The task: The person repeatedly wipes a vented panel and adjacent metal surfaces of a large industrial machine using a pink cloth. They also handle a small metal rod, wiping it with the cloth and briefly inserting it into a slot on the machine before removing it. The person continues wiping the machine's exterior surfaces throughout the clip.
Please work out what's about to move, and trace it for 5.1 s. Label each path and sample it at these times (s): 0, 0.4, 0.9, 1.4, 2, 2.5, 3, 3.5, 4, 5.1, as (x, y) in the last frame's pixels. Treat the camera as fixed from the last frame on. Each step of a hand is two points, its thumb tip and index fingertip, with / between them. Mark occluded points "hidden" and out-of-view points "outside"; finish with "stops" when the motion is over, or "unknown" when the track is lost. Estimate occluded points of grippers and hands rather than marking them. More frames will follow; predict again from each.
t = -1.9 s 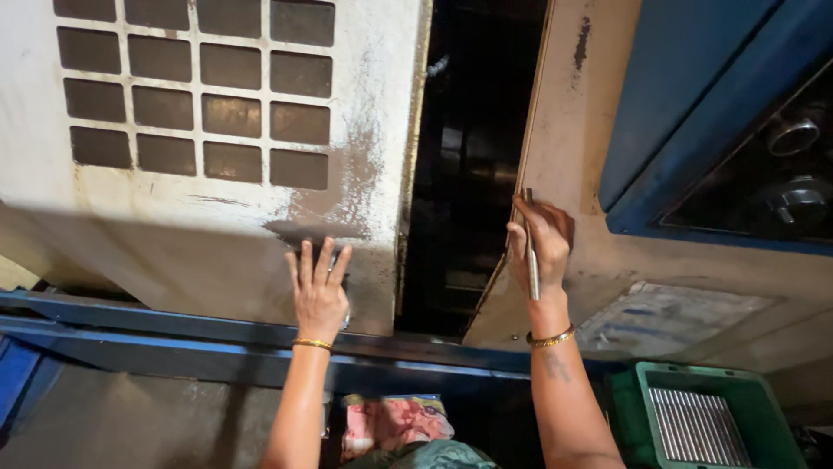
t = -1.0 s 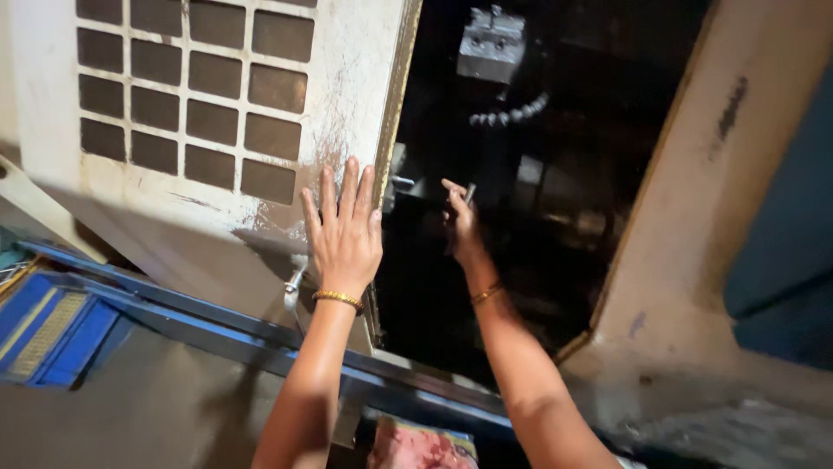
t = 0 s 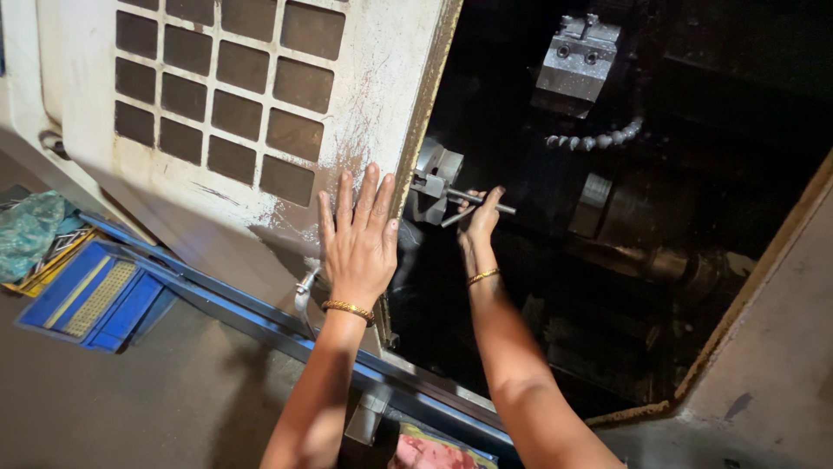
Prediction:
sliding machine door with window grid: (206, 149) (206, 149) (206, 149) (206, 149) (206, 149) (206, 149) (212, 155) (274, 161) (319, 201) (454, 267)
small metal rod: (463, 214) (460, 197) (457, 195) (460, 193) (460, 191) (463, 195) (463, 195) (463, 195) hidden hidden
small metal rod: (484, 202) (488, 211) (449, 201) (451, 201) (453, 199) (454, 256) (709, 448) outside outside hidden
left hand: (394, 221)/(389, 174) (393, 218)/(389, 170) (392, 215)/(390, 168) (392, 217)/(390, 171) (393, 215)/(392, 169) (403, 216)/(399, 168) (333, 304)/(320, 267) (354, 305)/(325, 267) (433, 354)/(412, 306) outside/(523, 412)
right hand: (508, 181)/(482, 189) (479, 183)/(486, 189) (432, 185)/(476, 185) (432, 185)/(478, 187) (433, 184)/(480, 184) (438, 233)/(446, 224) (697, 392)/(728, 352) outside outside outside

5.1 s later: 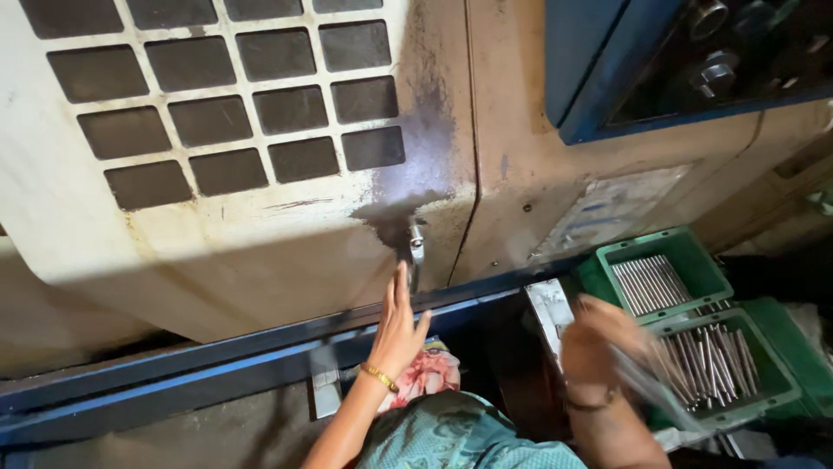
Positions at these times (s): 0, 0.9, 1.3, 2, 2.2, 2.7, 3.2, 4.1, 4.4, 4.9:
small metal rod: hidden (434, 354) (430, 351) (422, 345) (419, 331) (422, 337) (461, 336) (557, 334) (546, 321) (512, 290)
small flat metal gauge: (563, 332) (563, 332) (563, 332) (563, 332) (563, 332) (563, 332) (563, 332) hidden hidden (483, 308)
left hand: (428, 312)/(399, 266) (435, 370)/(418, 348) (425, 357)/(413, 355) (411, 333)/(412, 341) (410, 351)/(401, 330) (427, 343)/(417, 335) (464, 340)/(457, 330) (545, 346)/(543, 342) (517, 342)/(515, 339) (470, 295)/(484, 296)
right hand: (540, 294)/(533, 265) (414, 360)/(409, 347) (414, 364)/(407, 355) (420, 351)/(413, 336) (438, 343)/(428, 320) (445, 344)/(440, 322) (476, 356)/(462, 331) (553, 335)/(565, 338) (533, 322)/(545, 324) (512, 301)/(504, 294)

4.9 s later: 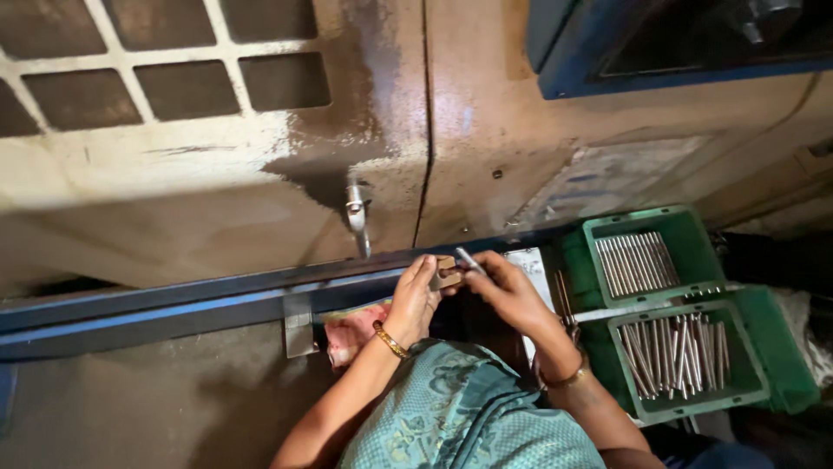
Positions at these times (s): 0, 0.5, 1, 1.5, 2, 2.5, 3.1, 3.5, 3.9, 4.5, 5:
small metal rod: (470, 262) (445, 294) (443, 295) (453, 285) (448, 291) (470, 300) (530, 277) (543, 280) (498, 277) (502, 282) (583, 251)
small flat metal gauge: (446, 272) (440, 287) (445, 287) (432, 281) (444, 284) (422, 276) (517, 287) (534, 293) hidden hidden hidden
left hand: (429, 260)/(444, 262) (431, 254)/(442, 279) (436, 254)/(445, 281) (423, 253)/(430, 274) (438, 253)/(445, 277) (413, 246)/(422, 267) (481, 292)/(482, 281) (475, 295)/(477, 287) (503, 288)/(503, 270) (506, 287)/(508, 277) (557, 299)/(571, 285)
right hand: (467, 275)/(462, 266) (457, 303)/(454, 301) (453, 299)/(455, 309) (456, 297)/(458, 282) (451, 301)/(456, 292) (477, 312)/(476, 306) (515, 281)/(524, 280) (529, 282)/(541, 277) (491, 291)/(492, 276) (493, 292)/(488, 282) (582, 259)/(579, 249)

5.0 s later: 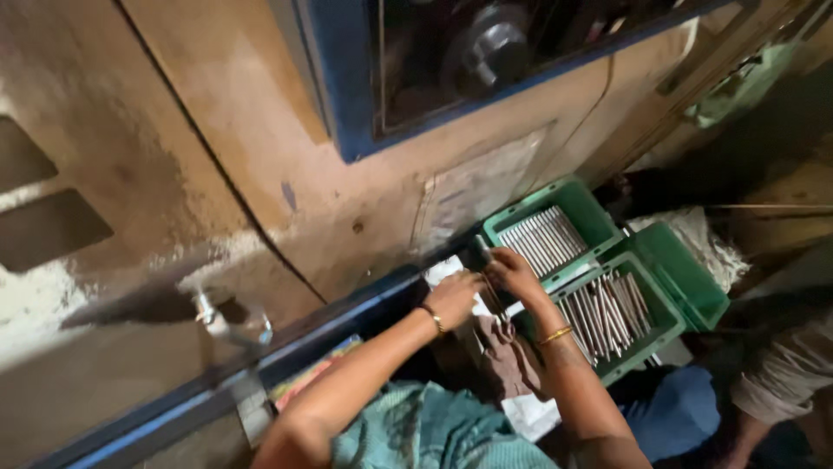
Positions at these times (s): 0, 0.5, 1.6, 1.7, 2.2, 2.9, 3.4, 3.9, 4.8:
small metal rod: (485, 251) (523, 253) hidden hidden hidden hidden hidden hidden hidden
pink cloth: (508, 356) (508, 356) (492, 321) (460, 308) (374, 290) (380, 302) (392, 300) (338, 378) (363, 371)
left hand: (477, 305)/(486, 287) (507, 302)/(526, 272) (410, 342)/(413, 321) (398, 338)/(400, 317) (345, 323)/(339, 303) (377, 330)/(355, 324) (337, 313)/(357, 300) (343, 313)/(353, 273) (365, 297)/(377, 275)
right hand: (487, 259)/(482, 250) (522, 252)/(522, 245) (498, 313)/(495, 307) (477, 288)/(473, 290) (426, 260)/(410, 255) (438, 239)/(424, 228) (474, 229)/(465, 214) (354, 335)/(335, 293) (374, 374)/(366, 274)

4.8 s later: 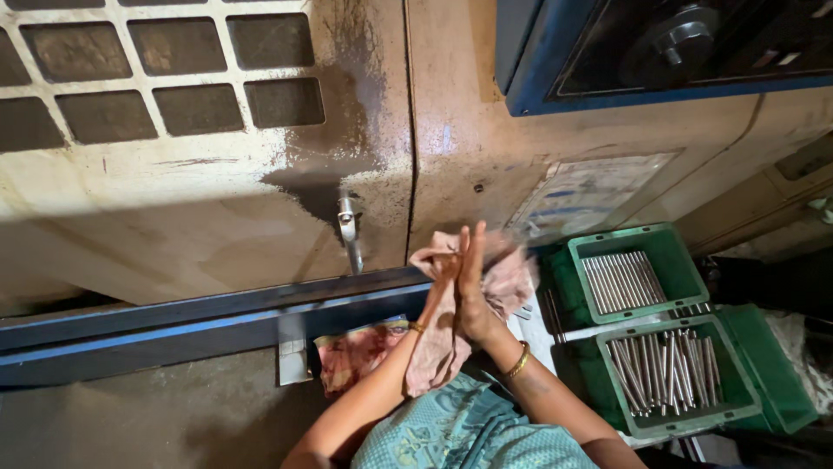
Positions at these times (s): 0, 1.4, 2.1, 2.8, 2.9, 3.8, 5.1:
small metal rod: hidden hidden hidden hidden (534, 310) (341, 299) (272, 265)
pink cloth: (456, 302) (439, 269) (461, 294) (438, 297) (433, 298) (293, 264) (228, 311)
left hand: (445, 268)/(459, 254) (450, 240)/(453, 234) (456, 260)/(467, 253) (428, 254)/(444, 246) (426, 260)/(441, 251) (284, 251)/(262, 234) (240, 325)/(223, 267)
right hand: (458, 314)/(470, 232) (429, 293)/(460, 243) (535, 323)/(550, 311) (535, 318)/(531, 322) (527, 319)/(518, 320) (356, 313)/(366, 330) (273, 249)/(264, 258)

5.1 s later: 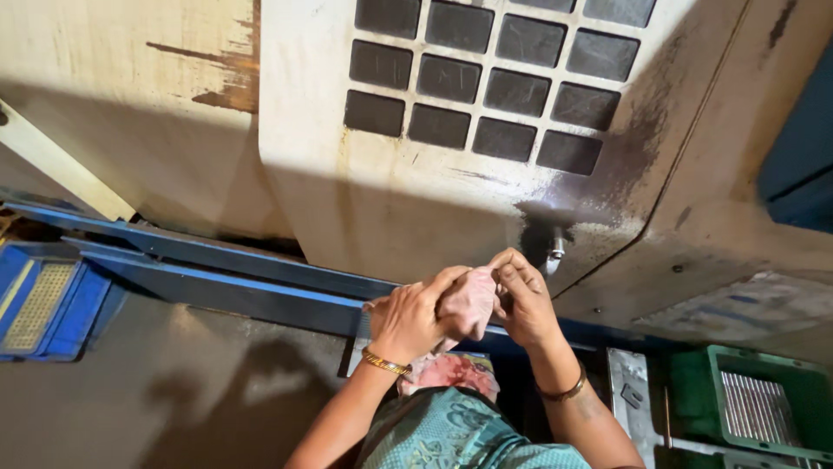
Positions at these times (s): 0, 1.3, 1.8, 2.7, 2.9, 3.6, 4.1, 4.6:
small metal rod: (498, 280) (431, 268) (446, 269) (486, 284) (485, 290) (483, 291) (482, 281) (617, 289)
pink cloth: (462, 306) (453, 339) (451, 347) (443, 298) (393, 268) (336, 289) (470, 331) (490, 333)
left hand: (476, 323)/(463, 268) (442, 271)/(456, 276) (465, 296)/(470, 302) (474, 302)/(470, 274) (471, 292)/(480, 274) (441, 273)/(422, 258) (475, 293)/(481, 269) (532, 333)/(530, 296)
right hand: (504, 268)/(492, 272) (474, 307)/(472, 297) (491, 299)/(488, 270) (489, 301)/(488, 272) (486, 304)/(485, 275) (484, 304)/(482, 284) (481, 296)/(482, 283) (617, 292)/(625, 277)

